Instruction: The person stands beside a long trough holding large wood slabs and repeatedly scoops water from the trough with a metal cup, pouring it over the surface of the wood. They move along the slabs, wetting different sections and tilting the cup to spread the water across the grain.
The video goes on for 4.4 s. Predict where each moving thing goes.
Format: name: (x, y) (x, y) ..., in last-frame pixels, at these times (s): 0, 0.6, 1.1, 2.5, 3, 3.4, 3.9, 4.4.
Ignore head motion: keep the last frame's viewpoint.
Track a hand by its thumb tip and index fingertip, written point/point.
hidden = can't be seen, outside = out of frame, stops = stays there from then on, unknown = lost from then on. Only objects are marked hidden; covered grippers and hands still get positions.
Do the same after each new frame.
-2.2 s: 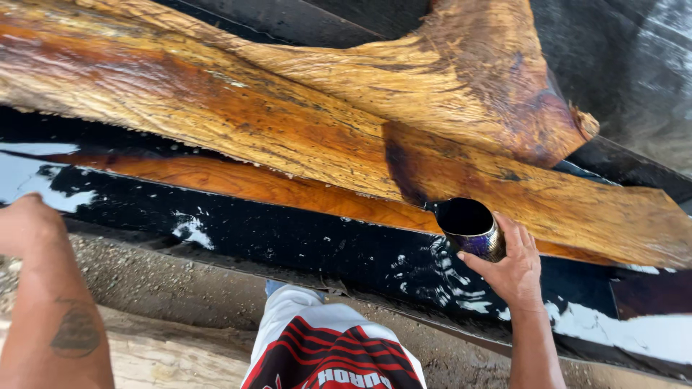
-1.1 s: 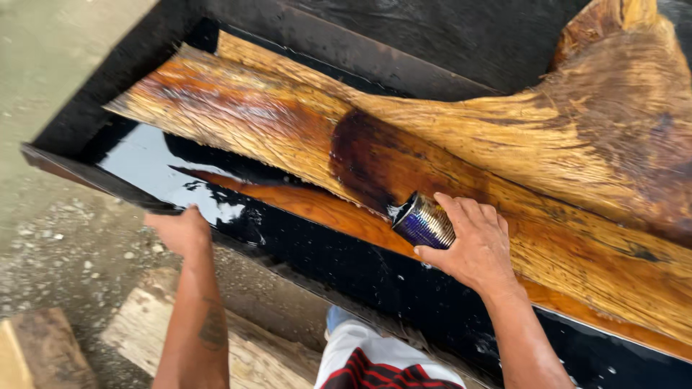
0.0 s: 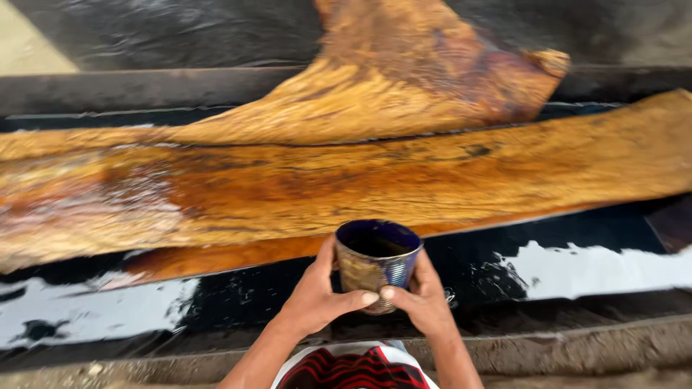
ribbed metal can: (376, 265) (446, 281) (464, 280) (490, 197) (547, 202) (591, 193) (598, 178) (461, 193)
left hand: (373, 299)/(349, 232) (441, 306)/(433, 251) (453, 304)/(454, 255) (487, 226)/(475, 165) (534, 230)/(540, 169) (572, 218)/(588, 162) (568, 205)/(603, 150) (443, 222)/(464, 166)
right hand: (382, 290)/(394, 240) (591, 293)/(606, 284) (588, 287)/(594, 291) (596, 292)/(598, 296) (601, 292)/(604, 298) (607, 292)/(608, 297) (607, 295)/(606, 300) (598, 296)/(599, 301)

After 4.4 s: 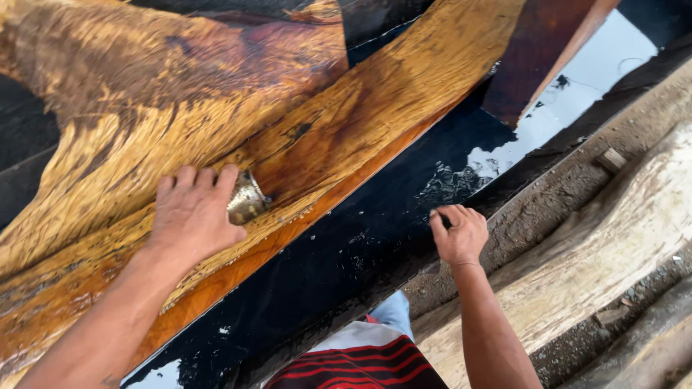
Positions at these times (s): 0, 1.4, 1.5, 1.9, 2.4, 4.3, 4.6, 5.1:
ribbed metal can: (244, 198) (306, 279) (304, 280) (167, 209) (14, 83) outside outside outside
left hand: (243, 235)/(231, 171) (310, 308)/(284, 258) (311, 308)/(277, 258) (195, 242)/(120, 195) (66, 118)/outside (174, 39)/outside (226, 37)/outside (280, 14)/outside

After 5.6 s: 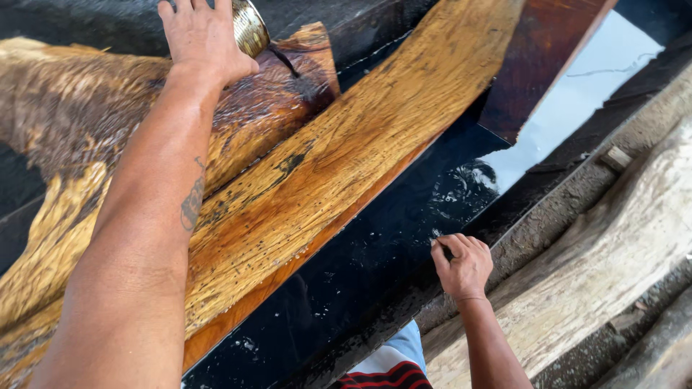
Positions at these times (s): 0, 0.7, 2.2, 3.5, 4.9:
ribbed metal can: (249, 29) (28, 170) (259, 360) outside outside
left hand: (254, 67)/outside (44, 210)/outside outside/(235, 347) (26, 245)/outside outside

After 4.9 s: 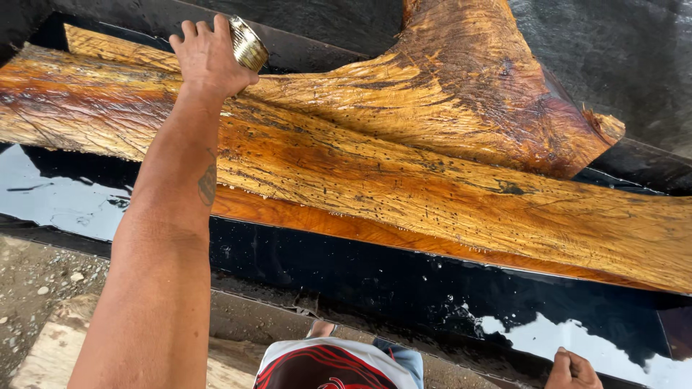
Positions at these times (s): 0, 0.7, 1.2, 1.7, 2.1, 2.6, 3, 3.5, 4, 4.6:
ribbed metal can: (247, 46) (290, 60) (330, 80) (289, 153) (266, 175) (327, 227) (311, 266) (334, 271) (298, 239) (240, 212)
left hand: (252, 80)/(216, 22) (290, 90)/(271, 32) (322, 110)/(316, 49) (272, 184)/(291, 124) (248, 204)/(275, 148) (303, 252)/(337, 193) (290, 286)/(314, 242) (317, 292)/(336, 248) (290, 270)/(282, 209) (233, 244)/(224, 182)
right hand: (563, 343)/(563, 348) (560, 354)/(564, 360) stops

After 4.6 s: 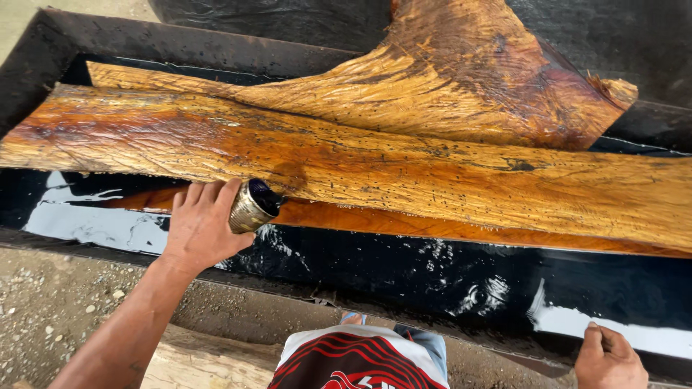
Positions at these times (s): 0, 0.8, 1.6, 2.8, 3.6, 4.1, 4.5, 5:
ribbed metal can: (253, 206) (334, 211) (436, 220) (421, 277) (478, 221) (509, 224) (545, 215) (576, 217)
left hand: (249, 237)/(235, 179) (319, 239)/(329, 182) (419, 248)/(437, 188) (407, 300)/(415, 249) (470, 250)/(475, 184) (498, 252)/(510, 186) (526, 240)/(554, 181) (554, 240)/(588, 184)
right hand: (592, 331)/(596, 335) (593, 333)/(593, 337) (596, 331)/(594, 338) (594, 327)/(593, 334) (604, 330)/(605, 336) (607, 328)/(606, 334) (611, 328)/(610, 333) (613, 328)/(612, 334)

